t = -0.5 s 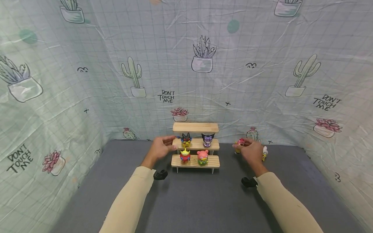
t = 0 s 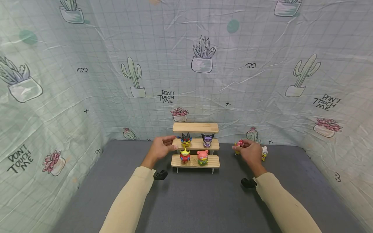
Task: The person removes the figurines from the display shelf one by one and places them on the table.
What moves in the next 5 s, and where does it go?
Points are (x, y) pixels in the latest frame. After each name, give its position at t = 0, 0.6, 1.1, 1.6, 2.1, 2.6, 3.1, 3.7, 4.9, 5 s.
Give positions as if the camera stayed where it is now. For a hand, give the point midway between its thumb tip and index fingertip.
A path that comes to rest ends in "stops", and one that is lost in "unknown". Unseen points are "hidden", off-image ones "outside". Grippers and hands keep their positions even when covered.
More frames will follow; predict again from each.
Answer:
right hand: (238, 144) (237, 145) (238, 146) (237, 148) (239, 148) (240, 147) (240, 147) (241, 145) (220, 141) (218, 141)

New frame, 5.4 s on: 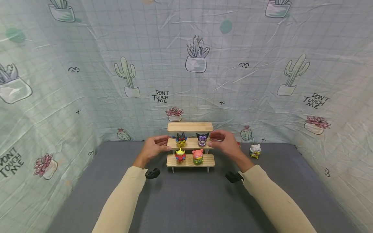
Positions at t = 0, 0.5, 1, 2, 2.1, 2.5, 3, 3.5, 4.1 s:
purple and black Kuromi figurine: (202, 139) (202, 139) (202, 139) (207, 139) (207, 139) (213, 140) (217, 141) (222, 143) (227, 145)
right hand: (208, 139) (203, 138) (200, 138) (204, 139) (205, 139) (209, 139) (215, 141) (219, 142) (224, 144)

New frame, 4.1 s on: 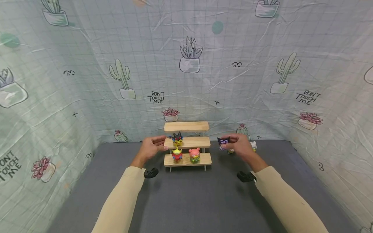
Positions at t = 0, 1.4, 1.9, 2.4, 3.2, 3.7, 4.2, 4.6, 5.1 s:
purple and black Kuromi figurine: (223, 143) (235, 148) (238, 149) (241, 151) (247, 152) (250, 154) (253, 154) stops
right hand: (220, 143) (231, 147) (235, 148) (238, 150) (243, 151) (247, 152) (250, 153) (251, 153) (252, 155)

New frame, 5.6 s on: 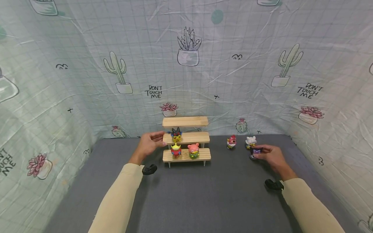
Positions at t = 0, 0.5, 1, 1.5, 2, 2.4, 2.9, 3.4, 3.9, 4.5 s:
right hand: (253, 152) (254, 153) (259, 150) (263, 144) (256, 141) (249, 142) (242, 141) (233, 140) (228, 140) (220, 138)

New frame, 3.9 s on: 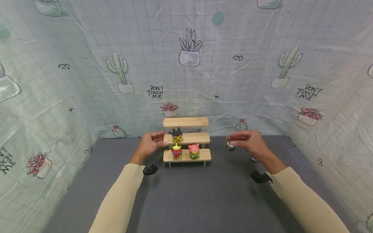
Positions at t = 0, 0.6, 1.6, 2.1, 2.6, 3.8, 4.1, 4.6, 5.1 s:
right hand: (228, 140) (220, 138) (207, 135) (200, 135) (194, 134) (182, 132) (178, 132) (174, 132) (174, 134)

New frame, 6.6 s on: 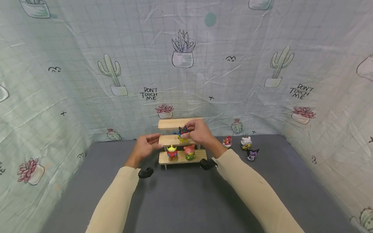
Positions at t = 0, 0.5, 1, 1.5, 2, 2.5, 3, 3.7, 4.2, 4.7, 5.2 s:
yellow figurine with black pointed mask: (183, 134) (190, 133) (195, 134) (201, 135) (206, 136) (210, 137) (215, 139) (221, 140) (224, 143) (226, 145) (227, 148)
right hand: (180, 133) (188, 131) (194, 132) (199, 133) (204, 134) (210, 135) (214, 136) (219, 139) (222, 141) (225, 145) (227, 146)

